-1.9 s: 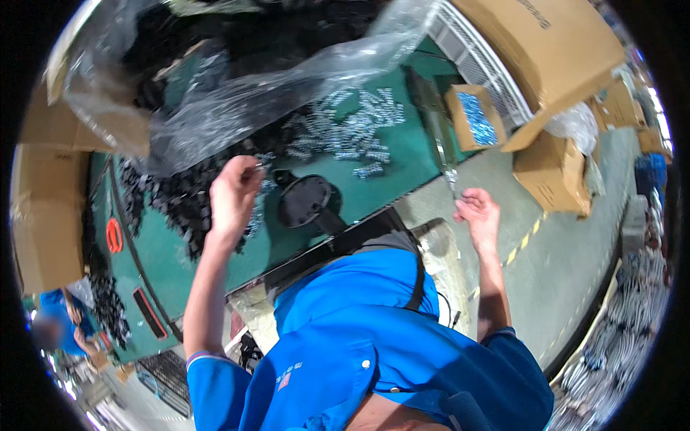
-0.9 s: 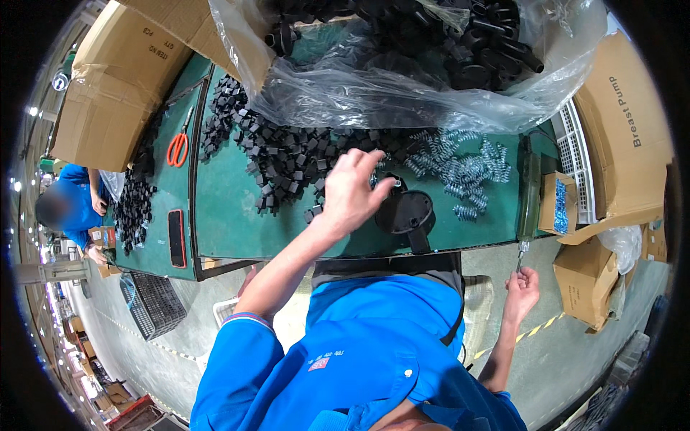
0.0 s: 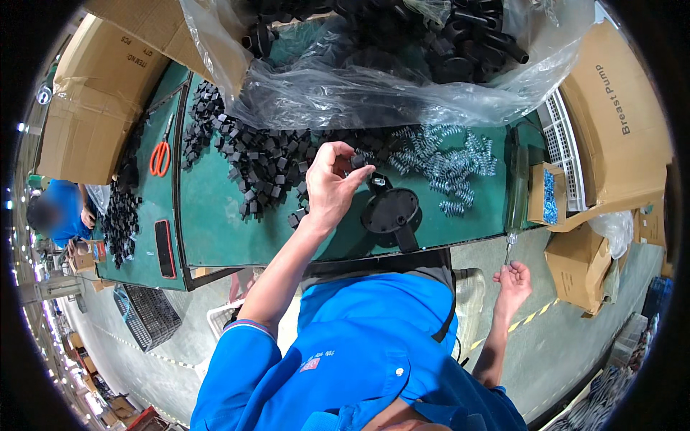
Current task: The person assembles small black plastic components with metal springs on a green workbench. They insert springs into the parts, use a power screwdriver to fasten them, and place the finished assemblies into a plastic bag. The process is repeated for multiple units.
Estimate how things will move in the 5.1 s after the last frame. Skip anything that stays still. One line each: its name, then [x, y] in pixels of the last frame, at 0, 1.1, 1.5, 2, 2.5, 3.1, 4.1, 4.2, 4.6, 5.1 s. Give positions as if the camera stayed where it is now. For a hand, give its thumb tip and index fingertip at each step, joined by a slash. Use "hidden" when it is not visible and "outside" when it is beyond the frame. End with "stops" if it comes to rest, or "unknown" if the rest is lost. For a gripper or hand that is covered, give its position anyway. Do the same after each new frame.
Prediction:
round black plastic housing: [392, 212] [400, 210] [399, 207] [393, 205] [393, 207] [394, 207] [389, 212] [389, 211] [390, 205] [399, 233]
small black plastic cap: [358, 163] [380, 181] [375, 182] [368, 182] [366, 181] [369, 183] [379, 181] [376, 181] [376, 181] [385, 199]
left hand: [369, 168]/[357, 149] [382, 190]/[374, 176] [372, 186]/[365, 177] [366, 187]/[355, 181] [367, 189]/[356, 181] [367, 188]/[357, 180] [378, 197]/[368, 181] [377, 201]/[365, 179] [372, 193]/[371, 184] [387, 209]/[396, 196]
right hand: [504, 267]/[511, 262] [501, 265]/[508, 260] [499, 265]/[506, 259] [492, 265]/[499, 260] [499, 265]/[506, 260] [494, 266]/[501, 261] [379, 187]/[384, 174] [383, 185]/[387, 174] [386, 179]/[385, 165] [403, 200]/[409, 185]

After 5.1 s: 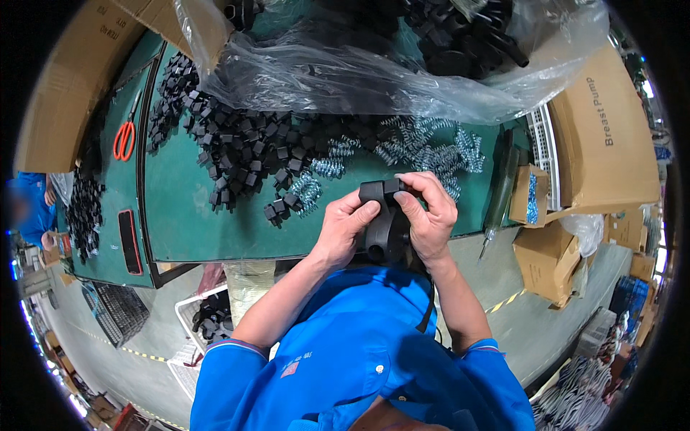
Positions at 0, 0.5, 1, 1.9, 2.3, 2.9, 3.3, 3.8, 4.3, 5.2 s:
round black plastic housing: [386, 228] [382, 248] [390, 234] [396, 230] [395, 233] [399, 236] [396, 233] [348, 239] hidden hidden
green power screwdriver: [502, 183] [502, 183] [502, 183] [536, 207] [521, 199] [500, 216] [494, 196] [497, 184] stops
small black plastic cap: [373, 192] [389, 211] [392, 224] hidden hidden hidden hidden hidden hidden hidden
small blue screw: hidden [485, 259] [485, 259] [438, 244] [424, 229] hidden hidden hidden hidden hidden
left hand: [374, 203]/[383, 188] [387, 227]/[386, 208] [384, 239]/[390, 212] [387, 233]/[395, 209] [390, 234]/[397, 210] [392, 230]/[390, 217] [390, 233]/[392, 213] [342, 251]/[342, 220] [208, 316]/[197, 312] outside
right hand: [394, 195]/[401, 180] [400, 226]/[406, 210] [407, 231]/[405, 219] [495, 205]/[514, 170] [470, 194]/[498, 161] [438, 212]/[463, 172] [443, 221]/[447, 158] [502, 184]/[513, 176] [529, 196]/[530, 198] [464, 264]/[468, 265]

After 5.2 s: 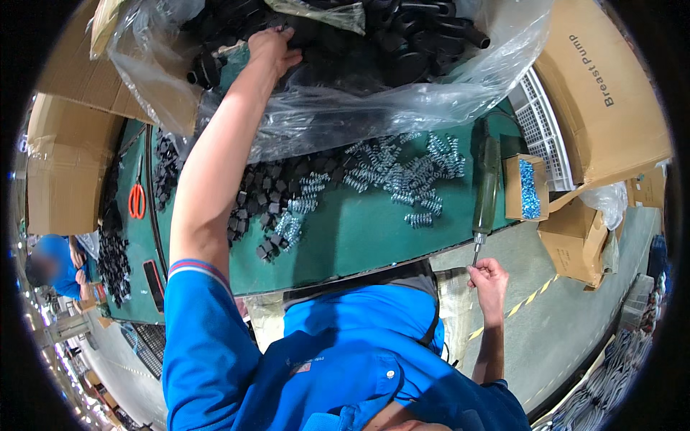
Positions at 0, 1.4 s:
round black plastic housing: [299, 43] [360, 230]
left hand: [287, 29]/[283, 30] [309, 206]/[308, 191]
right hand: [469, 269]/[474, 269] [478, 252]/[490, 239]

